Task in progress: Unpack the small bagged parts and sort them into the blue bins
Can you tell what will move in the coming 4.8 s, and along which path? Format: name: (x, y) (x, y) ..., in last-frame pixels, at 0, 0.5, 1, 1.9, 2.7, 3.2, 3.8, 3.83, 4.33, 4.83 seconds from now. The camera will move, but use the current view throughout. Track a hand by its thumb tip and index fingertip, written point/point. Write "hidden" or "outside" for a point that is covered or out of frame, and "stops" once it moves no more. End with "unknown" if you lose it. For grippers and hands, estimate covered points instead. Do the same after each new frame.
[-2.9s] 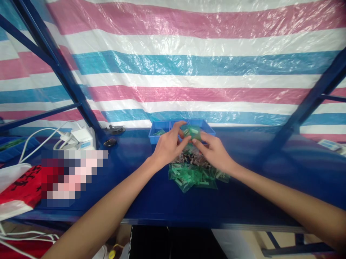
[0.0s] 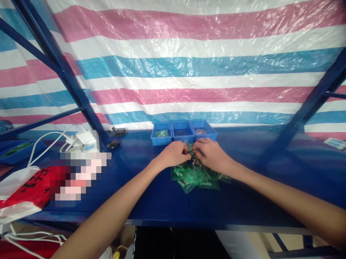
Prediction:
tiny dark bagged part: hidden hidden (189, 145) (194, 141) (192, 140) (193, 140) (193, 140) (194, 140) (192, 143) (184, 126)
left hand: (190, 156)/(186, 157) (191, 156)/(190, 156) (190, 143)/(189, 141) (195, 141)/(194, 142) (191, 135)/(191, 153) (194, 142)/(192, 151) (193, 143)/(197, 140) (193, 143)/(196, 140) (192, 148)/(190, 144) (181, 144)/(181, 145)
right hand: (195, 150)/(195, 153) (195, 150)/(194, 153) (193, 149)/(191, 151) (195, 139)/(197, 145) (194, 140)/(193, 142) (195, 139)/(193, 140) (194, 140)/(196, 145) (194, 140)/(197, 145) (194, 143)/(194, 147) (184, 124)/(184, 126)

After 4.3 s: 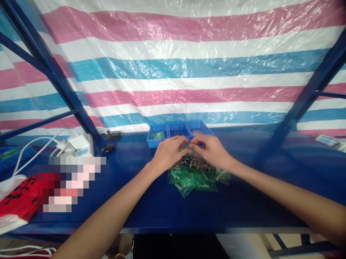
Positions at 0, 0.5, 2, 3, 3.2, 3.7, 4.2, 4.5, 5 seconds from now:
tiny dark bagged part: (189, 145) (180, 128) (178, 133) hidden hidden hidden hidden hidden hidden
tiny dark bagged part: hidden hidden hidden hidden (187, 153) (189, 148) (191, 144) stops
left hand: (189, 150)/(187, 146) (177, 146)/(178, 147) (187, 154)/(188, 155) (187, 161)/(187, 160) (188, 159)/(192, 151) (189, 149)/(191, 145) (190, 147)/(190, 141) (194, 148)/(193, 146) (191, 144)/(190, 141)
right hand: (191, 145)/(191, 149) (180, 126)/(180, 128) (192, 137)/(191, 138) (193, 155)/(193, 159) (192, 156)/(191, 160) (192, 152)/(192, 155) (192, 146)/(192, 151) (191, 145)/(197, 153) (192, 146)/(190, 148)

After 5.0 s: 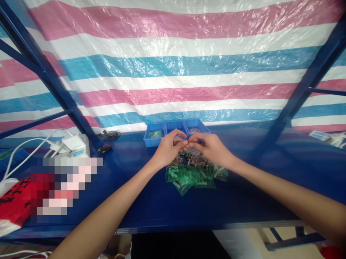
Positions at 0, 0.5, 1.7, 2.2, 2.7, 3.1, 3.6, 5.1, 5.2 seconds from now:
tiny dark bagged part: (187, 142) (187, 142) (172, 126) (171, 129) (173, 131) (173, 131) (173, 131) hidden hidden
left hand: (189, 142)/(187, 139) (191, 144)/(190, 144) (162, 132)/(164, 131) (163, 133)/(165, 132) (163, 133)/(166, 133) (183, 154)/(182, 152) (184, 153)/(184, 150) (188, 147)/(194, 139) (189, 146)/(193, 138)
right hand: (190, 143)/(188, 145) (188, 140)/(191, 146) (175, 124)/(173, 127) (175, 128)/(173, 131) unknown

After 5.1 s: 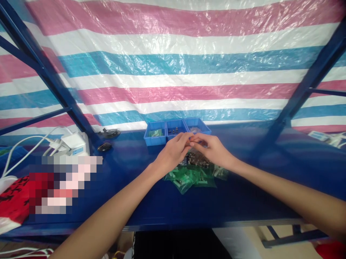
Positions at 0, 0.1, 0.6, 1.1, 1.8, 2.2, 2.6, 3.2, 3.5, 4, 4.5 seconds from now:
small clear bag of parts: (190, 141) (191, 139) (191, 140) (190, 141) (194, 143) (193, 137) (194, 140) (194, 129) stops
left hand: (189, 146)/(195, 138) (190, 145)/(194, 137) (195, 148)/(194, 135) (189, 141)/(189, 139) (191, 143)/(192, 143) (190, 144)/(188, 133) (189, 142)/(190, 140) (182, 141)/(184, 139) (183, 145)/(185, 144) (185, 150)/(186, 143) (185, 149)/(185, 143)
right hand: (191, 143)/(189, 144) (192, 142)/(191, 145) (193, 138)/(194, 142) (192, 141)/(192, 141) (194, 137)/(198, 148) (191, 139)/(194, 144) (193, 138)/(193, 144) (199, 126)/(196, 126) (200, 134)/(195, 135) (193, 147)/(187, 148) (191, 147)/(183, 146)

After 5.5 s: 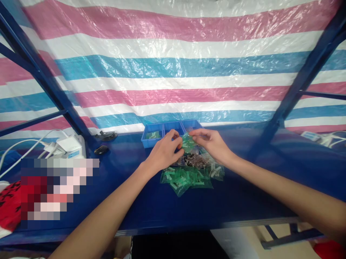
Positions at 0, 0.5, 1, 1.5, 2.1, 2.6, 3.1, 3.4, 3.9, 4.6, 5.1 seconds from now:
small green bag of parts: (188, 142) (187, 139) (188, 139) (184, 138) (187, 140) (185, 139) (187, 138) (185, 142) (187, 140) (186, 140) (157, 130)
left hand: (181, 148)/(179, 149) (182, 138)/(178, 143) (189, 148)/(185, 135) (182, 140)/(178, 142) (184, 143)/(184, 140) (184, 140)/(182, 134) (181, 145)/(186, 138) (182, 142)/(185, 135) (185, 148)/(188, 137) (185, 146)/(187, 130) (158, 132)/(158, 123)
right hand: (192, 137)/(189, 136) (189, 139)/(195, 147) (191, 134)/(198, 143) (188, 141)/(187, 136) (189, 136)/(186, 130) (187, 142)/(186, 145) (187, 142)/(186, 132) (186, 143)/(188, 144) (188, 140)/(196, 146) (193, 137)/(190, 138) (191, 145)/(189, 149)

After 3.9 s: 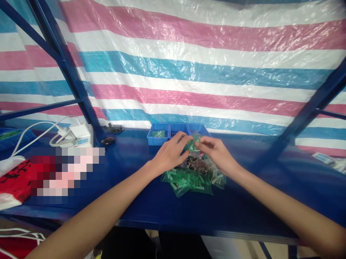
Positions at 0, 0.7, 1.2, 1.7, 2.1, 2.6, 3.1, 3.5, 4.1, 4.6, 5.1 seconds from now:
small green bag of parts: (193, 142) (192, 142) (164, 129) (159, 133) stops
left hand: (189, 150)/(194, 140) (190, 149)/(194, 133) (164, 131)/(165, 122) (186, 149)/(188, 144) (188, 154)/(187, 151) (187, 150)/(190, 148) (189, 146)/(189, 149) (190, 150)/(192, 140) (187, 141)/(187, 142) (189, 143)/(184, 147) (189, 149)/(191, 142)
right hand: (194, 142)/(200, 150) (199, 141)/(196, 141) (195, 148)/(193, 152) (196, 152)/(196, 154) (192, 153)/(192, 154) (196, 149)/(193, 154) (197, 144)/(192, 145) (194, 143)/(195, 149) (191, 144)/(189, 142) (191, 147)/(192, 153) (193, 144)/(193, 150)

